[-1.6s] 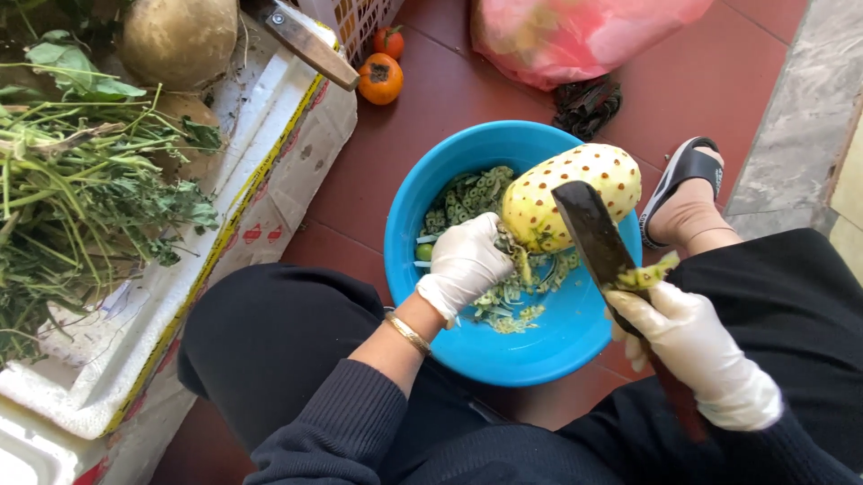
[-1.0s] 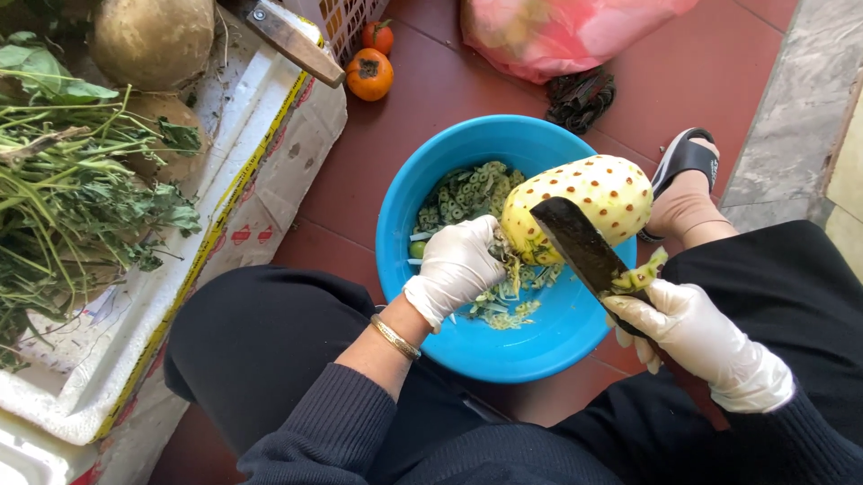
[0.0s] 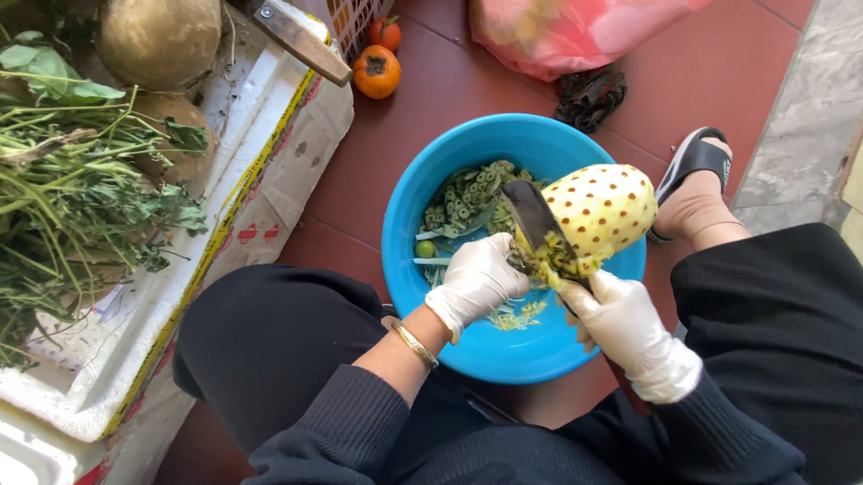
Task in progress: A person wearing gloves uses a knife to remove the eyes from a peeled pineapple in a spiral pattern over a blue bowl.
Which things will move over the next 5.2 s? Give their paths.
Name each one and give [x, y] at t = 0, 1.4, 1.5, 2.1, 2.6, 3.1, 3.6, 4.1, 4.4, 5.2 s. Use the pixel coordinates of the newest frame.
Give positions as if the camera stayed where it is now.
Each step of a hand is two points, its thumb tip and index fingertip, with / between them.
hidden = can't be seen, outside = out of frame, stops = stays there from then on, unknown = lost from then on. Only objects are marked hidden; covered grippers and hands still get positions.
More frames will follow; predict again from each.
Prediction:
peeled pineapple: [591, 216] [581, 199] [584, 199] [582, 200] [596, 222] [589, 214] [600, 229] [588, 213] [586, 217] [584, 219]
dark-bladed knife with reddish handle: [573, 283] [623, 301] [623, 306] [630, 321] [598, 298] [614, 311] [583, 296] [637, 324] [632, 319] [596, 298]
left hand: [541, 289]/[519, 258] [513, 277]/[518, 253] [516, 278]/[521, 255] [516, 279]/[525, 249] [537, 294]/[525, 276] [521, 287]/[516, 269] [536, 292]/[523, 276] [523, 288]/[526, 278] stops
right hand: [561, 287]/[573, 314] [610, 309]/[606, 327] [613, 310]/[606, 328] [621, 322]/[602, 329] [589, 305]/[585, 327] [608, 318]/[599, 336] [581, 305]/[579, 326] [628, 332]/[622, 352] [620, 328]/[623, 350] [587, 307]/[591, 331]

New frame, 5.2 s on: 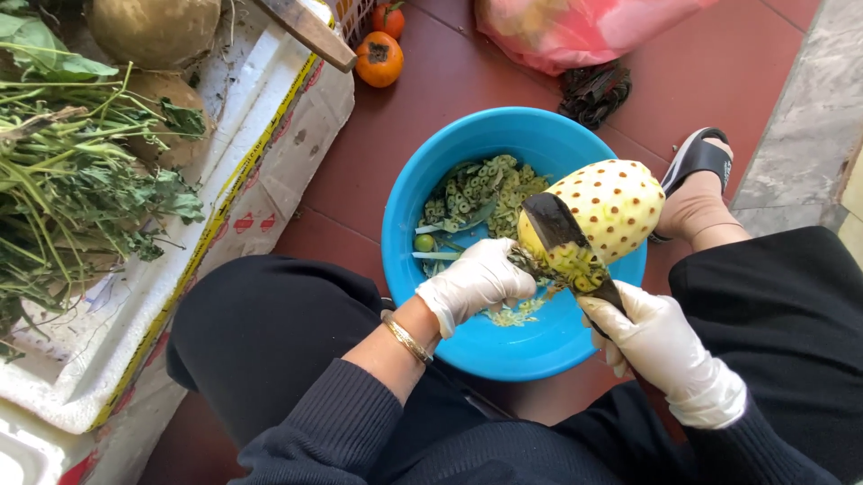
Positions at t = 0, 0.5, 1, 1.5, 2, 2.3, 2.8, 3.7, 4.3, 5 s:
peeled pineapple: [591, 216] [586, 217] [564, 194] [581, 193] [586, 201] [579, 198] [583, 204] [583, 216] [576, 208] [585, 197]
dark-bladed knife with reddish handle: [599, 295] [574, 285] [571, 292] [638, 313] [636, 307] [633, 301] [641, 299] [611, 291] [571, 277] [654, 308]
left hand: [529, 288]/[534, 277] [552, 293]/[527, 260] [530, 274]/[529, 254] [522, 255]/[532, 263] [527, 273]/[537, 276] [524, 268]/[533, 275] [526, 274]/[534, 278] [536, 285]/[536, 294] [541, 288]/[542, 287] [524, 282]/[537, 293]
right hand: [590, 304]/[592, 328] [562, 287]/[569, 312] [571, 303]/[591, 309] [630, 316]/[629, 342] [626, 319]/[628, 341] [621, 312]/[627, 335] [630, 313]/[638, 336] [604, 305]/[613, 328] [566, 294]/[578, 305] [648, 321]/[647, 341]

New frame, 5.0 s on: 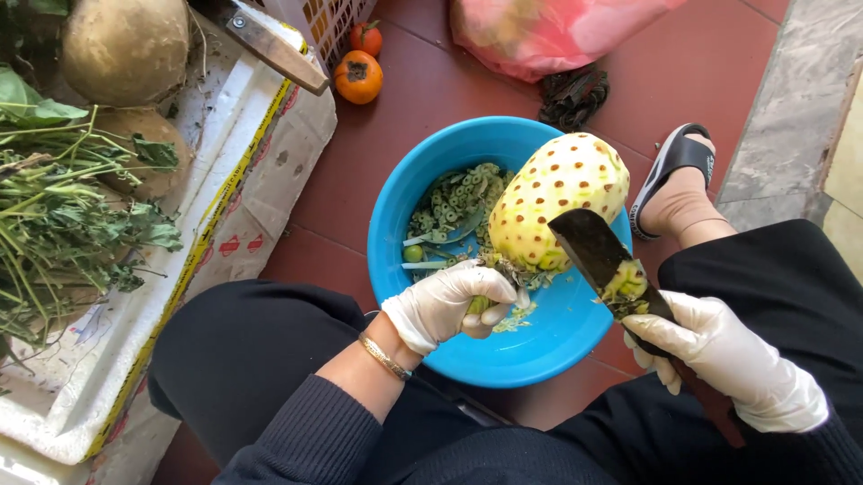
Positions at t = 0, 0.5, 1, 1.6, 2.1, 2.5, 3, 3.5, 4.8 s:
peeled pineapple: [558, 201] [575, 217] [559, 201] [553, 207] [529, 186] [548, 194] [565, 208] [572, 206] [519, 183]
dark-bladed knife with reddish handle: [639, 306] [623, 295] [616, 286] [571, 274] [549, 286] [635, 296] [644, 299] [631, 287] [598, 269]
left hand: [503, 288]/[517, 299] [515, 301]/[524, 314] [510, 291]/[523, 307] [525, 298]/[527, 301] [518, 286]/[526, 277] [492, 298]/[518, 289] [486, 283]/[517, 288] [500, 292]/[522, 294] [507, 264]/[512, 285]
right hand: [634, 320]/[635, 340] [618, 319]/[630, 339] [605, 312]/[614, 331] [563, 294]/[575, 320] [559, 299]/[576, 302] [633, 314]/[624, 327] [646, 324]/[651, 345] [637, 310]/[641, 334] [592, 294]/[599, 290]

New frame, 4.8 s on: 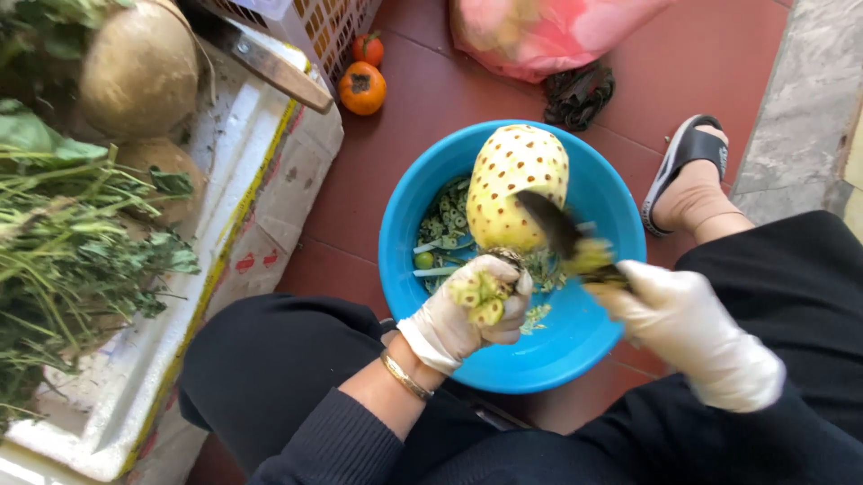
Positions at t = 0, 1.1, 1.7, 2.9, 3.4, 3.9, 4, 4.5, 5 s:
peeled pineapple: [518, 189] [582, 204] [487, 134] [436, 160] [469, 154] [585, 197] [627, 228] [670, 288] [690, 269]
dark-bladed knife with reddish handle: [603, 271] [606, 288] [626, 334] [677, 309] [740, 283] [673, 271] [664, 282] [668, 311] [690, 329]
left hand: [509, 270]/[515, 292] [529, 299]/[549, 318] [514, 245]/[511, 218] [428, 233]/[411, 216] [452, 233]/[439, 217] [505, 256]/[492, 256] [515, 257]/[511, 269] [526, 264]/[578, 234] [602, 371]/[515, 232]
right hand: [597, 297]/[604, 292] [599, 313]/[600, 325] [621, 356]/[615, 359] [686, 323]/[647, 297] [749, 347]/[745, 284] [719, 249]/[630, 232] [725, 249]/[641, 226] [727, 271]/[635, 244] [771, 285]/[662, 254]

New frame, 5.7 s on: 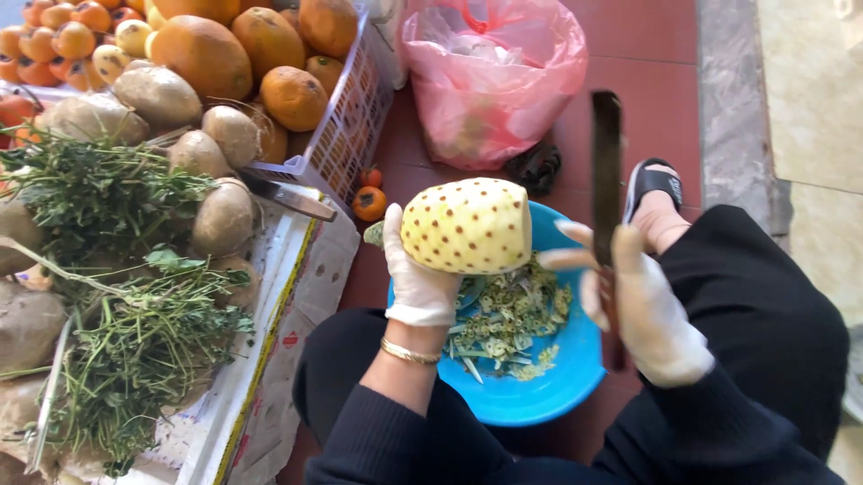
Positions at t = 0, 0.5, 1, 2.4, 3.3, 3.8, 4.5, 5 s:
peeled pineapple: [467, 226] [453, 215] [450, 216] [459, 222] [463, 228] [441, 207] [450, 211] [445, 216]
dark-bladed knife with reddish handle: [608, 236] [540, 285] [535, 282] [532, 277] [508, 264] [522, 273] [509, 272] [522, 274]
left hand: [387, 210]/[428, 195] [389, 200]/[424, 190] [388, 202]/[418, 192] [401, 194]/[412, 192] [398, 195]/[412, 193] [369, 201]/[386, 197] [373, 202]/[400, 179] [369, 204]/[380, 199]
right hand: [629, 227]/[561, 230] [541, 314]/[543, 282] [530, 305]/[537, 275] [540, 269]/[512, 316] [515, 256]/[493, 300] [527, 311]/[527, 292] [512, 304]/[509, 291] [537, 267]/[495, 314]

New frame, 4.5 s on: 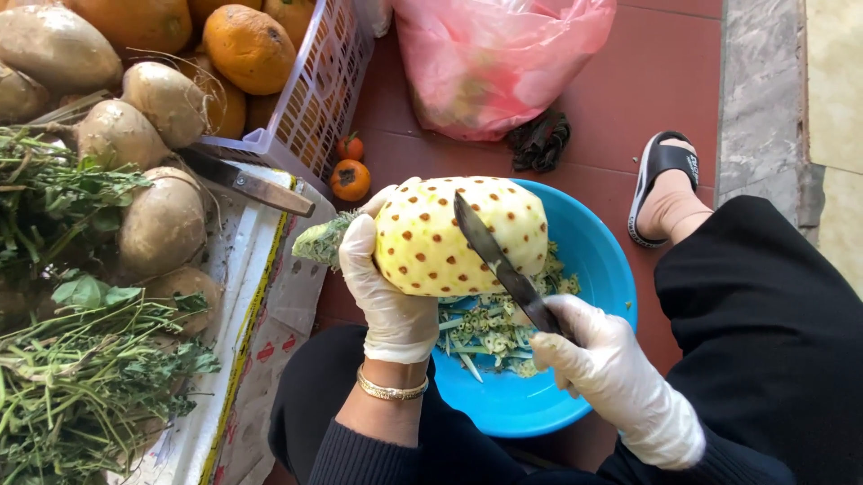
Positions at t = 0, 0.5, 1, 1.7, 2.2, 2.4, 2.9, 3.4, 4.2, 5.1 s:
peeled pineapple: [461, 236] [451, 235] [456, 238] [429, 231] [431, 235] [446, 241] [445, 239] [447, 239] [439, 232] [439, 226]
dark-bladed knife with reddish handle: [529, 299] [556, 321] [549, 316] [549, 316] [546, 322] [532, 305] [568, 326] [565, 334] [554, 315] [534, 314]
left hand: [358, 228]/[393, 193] [353, 220]/[367, 211] [359, 217]/[384, 203] [335, 221]/[351, 214] [333, 223]/[362, 197] [344, 222]/[385, 185] [349, 217]/[363, 210] [352, 214]/[368, 208] [350, 217]/[380, 197] [352, 219]/[377, 210]
right hand: [535, 343]/[527, 320] [582, 323]/[517, 364] [574, 317]/[512, 361] [561, 360]/[552, 335] [553, 365]/[544, 336] [547, 351]/[528, 330] [596, 324]/[525, 371] [586, 323]/[521, 375] [570, 325]/[531, 349] [534, 346]/[535, 325]

